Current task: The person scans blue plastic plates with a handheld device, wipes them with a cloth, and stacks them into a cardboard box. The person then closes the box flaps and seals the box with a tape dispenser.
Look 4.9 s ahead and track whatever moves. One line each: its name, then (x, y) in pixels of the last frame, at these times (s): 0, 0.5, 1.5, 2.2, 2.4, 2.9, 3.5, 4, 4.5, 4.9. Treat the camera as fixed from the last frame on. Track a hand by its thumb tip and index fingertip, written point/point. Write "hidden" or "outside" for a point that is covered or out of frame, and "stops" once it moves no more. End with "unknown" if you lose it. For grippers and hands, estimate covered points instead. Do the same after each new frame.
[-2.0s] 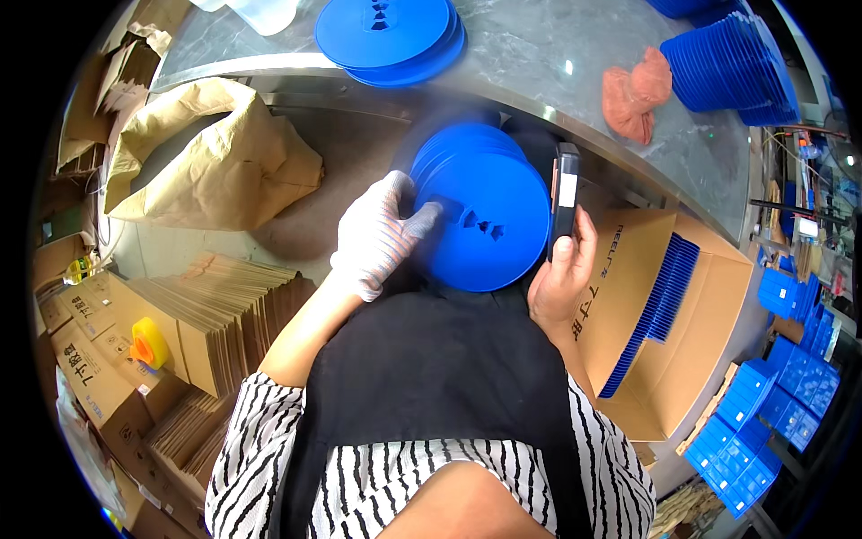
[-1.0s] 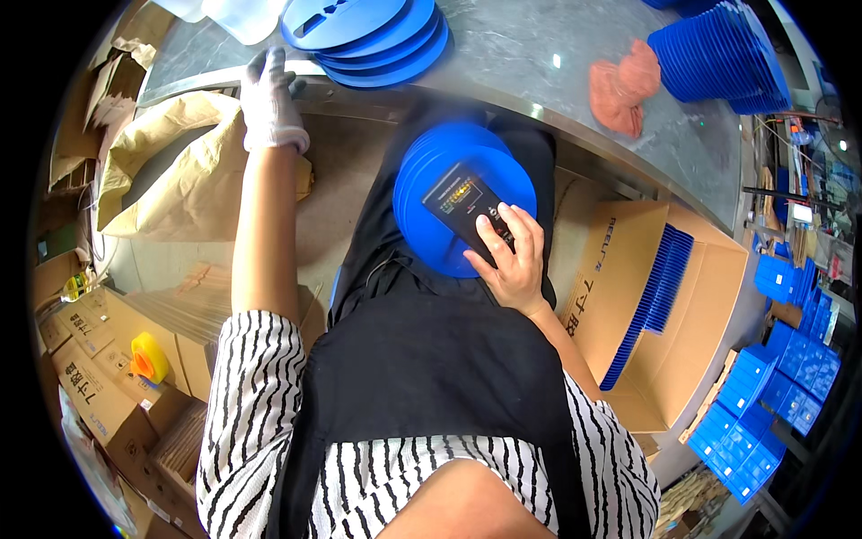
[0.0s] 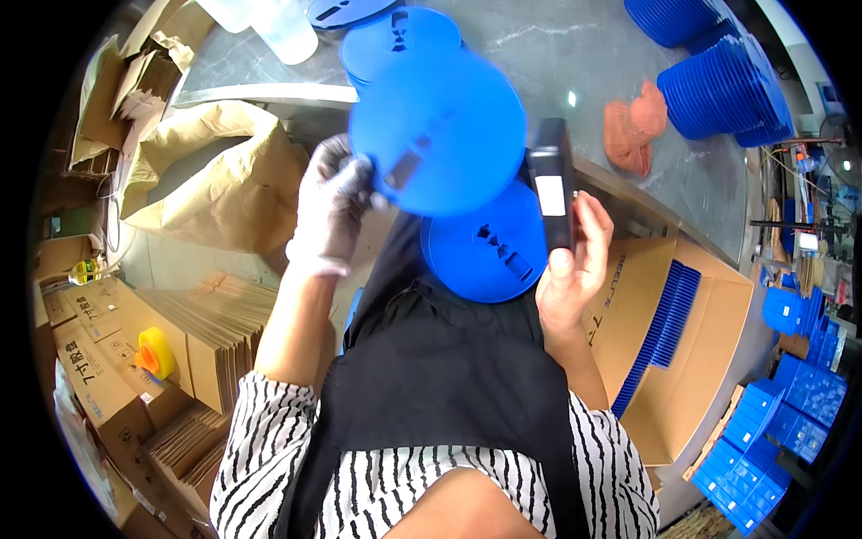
black handheld meter: (552, 186) (499, 235) (530, 208) (465, 208) (466, 206) (475, 208) (534, 196) (489, 211) (489, 212) (564, 152)
blue plastic plate: (436, 132) (386, 44) (386, 44) hidden hidden hidden hidden hidden hidden hidden
blue plastic plate: (488, 240) (488, 240) (469, 212) (384, 31) (389, 28) (389, 28) hidden hidden hidden hidden
blue plastic plate: hidden hidden hidden (475, 231) (475, 231) (472, 228) (363, 43) (371, 37) stops
blue plastic plate: hidden hidden hidden hidden hidden hidden (477, 225) (477, 225) (477, 224) (453, 146)
left hand: (367, 156)/(367, 145) (328, 87)/(317, 82) (409, 218)/(404, 175) (315, 49)/(305, 39) (308, 81)/(296, 62) (422, 245)/(409, 206) (306, 50)/(293, 42) (381, 187)/(372, 156) (429, 248)/(416, 207) (370, 139)/(364, 107)
right hand: (553, 255)/(576, 199) (495, 273)/(512, 243) (532, 261)/(556, 218) (465, 249)/(476, 215) (465, 248)/(474, 214) (472, 248)/(489, 210) (530, 239)/(555, 201) (483, 249)/(495, 216) (486, 249)/(501, 216) (555, 226)/(588, 171)

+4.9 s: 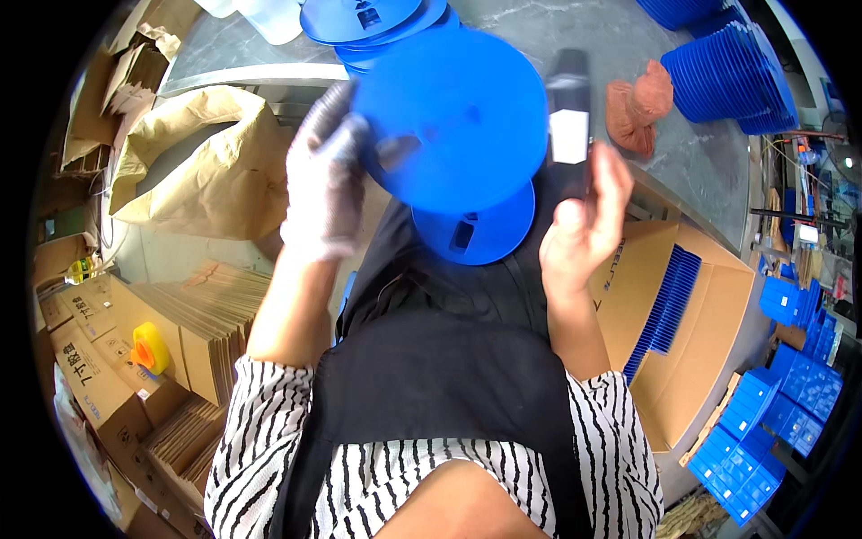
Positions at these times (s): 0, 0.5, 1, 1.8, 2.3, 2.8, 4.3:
black handheld meter: (570, 128) (473, 188) (469, 186) (514, 165) (459, 184) (462, 184) (563, 68)
blue plastic plate: (450, 121) (349, 14) (348, 19) hidden hidden hidden hidden
blue plastic plate: (473, 222) (473, 222) (473, 222) (339, 22) (349, 15) (349, 15) hidden
blue plastic plate: hidden hidden hidden (466, 194) (466, 194) (469, 193) (355, 28)
stack of blue plastic plates: (391, 35) (391, 35) (391, 35) (391, 35) (391, 35) (391, 35) (366, 35)
left hand: (360, 114)/(354, 82) (285, 41)/(269, 31) (408, 212)/(395, 177) (285, 45)/(268, 35) (327, 128)/(317, 106) (422, 186)/(414, 170) (303, 54)/(293, 53)
right hand: (560, 207)/(595, 150) (471, 227)/(487, 187) (469, 226)/(482, 187) (511, 204)/(541, 167) (461, 224)/(470, 185) (465, 225)/(477, 185) outside

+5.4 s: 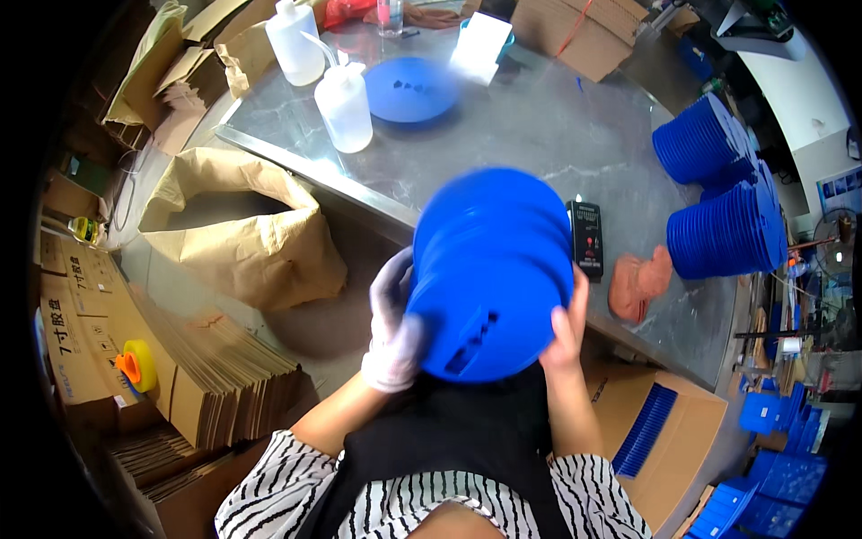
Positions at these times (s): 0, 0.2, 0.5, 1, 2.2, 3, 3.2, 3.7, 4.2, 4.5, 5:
blue plastic plate: (482, 317) (484, 373) (477, 375) (480, 368) (482, 367) hidden hidden hidden hidden hidden hidden
stack of blue plastic plates: (490, 276) (484, 364) (478, 364) (480, 361) (474, 355) (493, 355) (500, 363) (505, 389) (500, 384) (517, 393) (499, 375)
blue plastic plate: (409, 89) (409, 89) (409, 89) (409, 95) (452, 97) (531, 393) (532, 397) (529, 407) (522, 398) (541, 405) (512, 381)
left hand: (414, 318)/(388, 249) (442, 355)/(452, 293) (455, 365)/(467, 312) (469, 363)/(479, 312) (454, 352)/(465, 297) (454, 322)/(475, 293) (470, 314)/(494, 299) (512, 323)/(525, 313) (472, 335)/(488, 320) (487, 358)/(503, 335) (445, 325)/(457, 319)
right hand: (558, 311)/(560, 258) (573, 374)/(541, 313) (568, 342)/(532, 322) (455, 116)/(449, 118) (476, 125)/(480, 121) (551, 386)/(548, 377) (545, 403)/(543, 396) (564, 353)/(557, 328) (566, 384)/(546, 344) (544, 440)/(553, 389) (524, 442)/(546, 392)

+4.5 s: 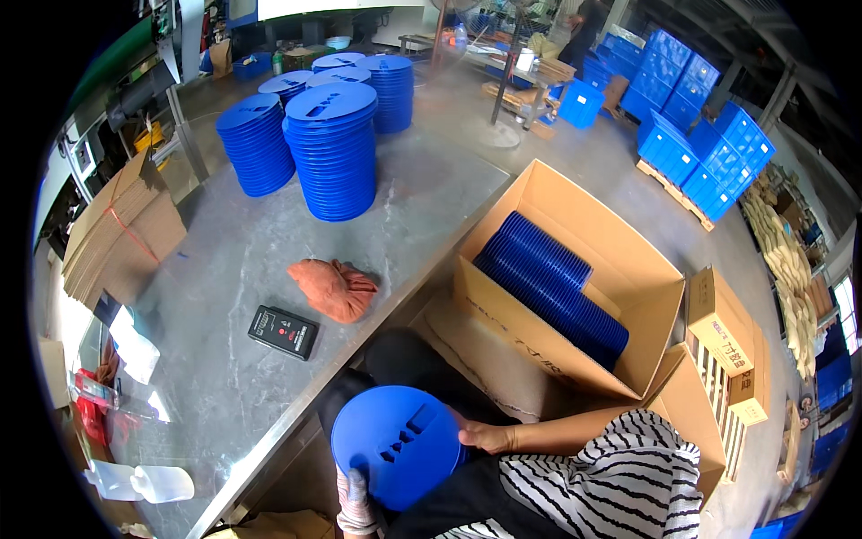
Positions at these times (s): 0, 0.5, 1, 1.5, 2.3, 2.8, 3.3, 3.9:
stack of blue plastic plates: (399, 446) (385, 451) (567, 294) (619, 311) (595, 296) (597, 302) (603, 288) (603, 288)
blue plastic plate: (396, 446) (386, 448) (613, 279) (620, 286) (589, 272) (591, 278) hidden hidden
left hand: (346, 473)/(350, 436) (326, 483)/(341, 459) (498, 277)/(496, 261) (586, 305)/(600, 303) (578, 302)/(591, 298) (575, 304)/(589, 303) (567, 303)/(572, 321) (649, 378)/(656, 366)
right hand: (454, 433)/(421, 397) (455, 448)/(421, 405) (626, 327)/(604, 283) (638, 272)/(635, 283) (595, 261)/(599, 266) (593, 265)/(597, 272) (619, 288)/(616, 288) (675, 449)/(672, 451)

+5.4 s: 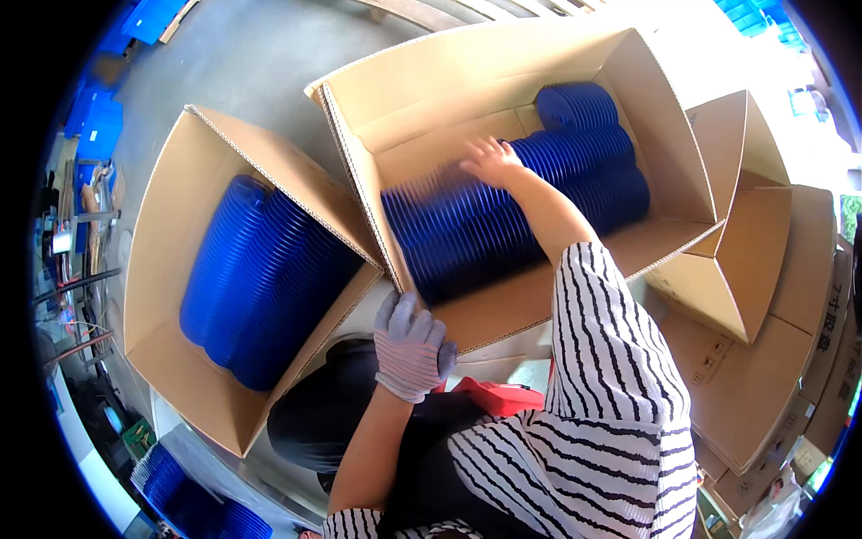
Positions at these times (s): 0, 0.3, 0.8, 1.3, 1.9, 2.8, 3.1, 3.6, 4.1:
small stack of blue plastic plates: (575, 109) (575, 109) (572, 109) (573, 112) (575, 113) (567, 111) (578, 100) (579, 85) (347, 387)
left hand: (454, 338)/(435, 331) (455, 342)/(437, 332) (450, 362)/(434, 343) (444, 372)/(435, 348) (440, 376)/(434, 348) (439, 376)/(431, 350) (444, 360)/(432, 340) (461, 299)/(452, 279) (292, 478)/(295, 440)
right hand: (453, 168)/(457, 142) (478, 162)/(489, 143) (577, 107)/(586, 96) (575, 115)/(584, 101) (579, 121)/(584, 108) (576, 113)/(585, 111) (592, 102)/(603, 105) (627, 110)/(624, 97) (377, 399)/(372, 388)

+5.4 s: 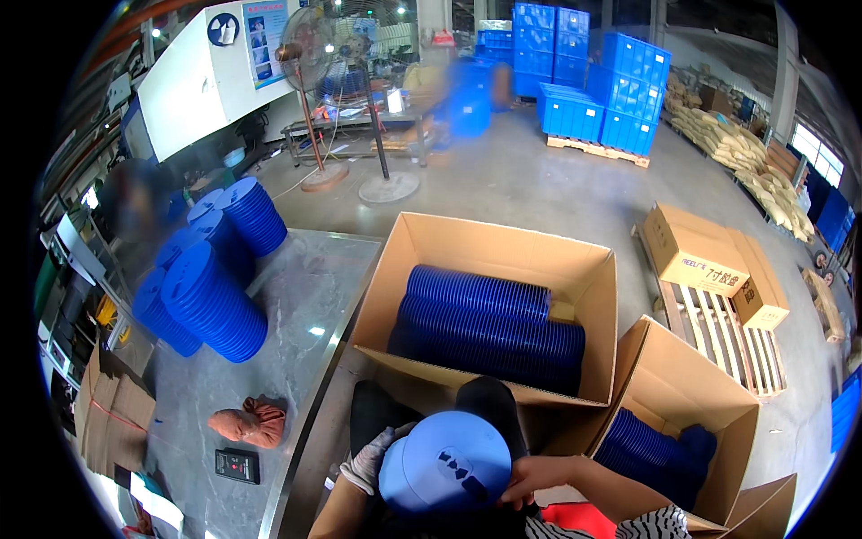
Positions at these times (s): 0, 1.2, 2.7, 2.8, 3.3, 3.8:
small stack of blue plastic plates: (447, 466) (441, 482) (386, 463) (388, 460) (365, 457) (390, 454)
left hand: (392, 428)/(424, 426) (382, 444)/(412, 437) (385, 401)/(379, 405) (386, 397)/(381, 403) (362, 387)/(362, 401) (386, 394)/(382, 409)
right hand: (496, 492)/(504, 493) (476, 477)/(473, 437) (703, 459)/(708, 462) (707, 458)/(711, 460) (710, 453)/(714, 454) (717, 450)/(719, 453)

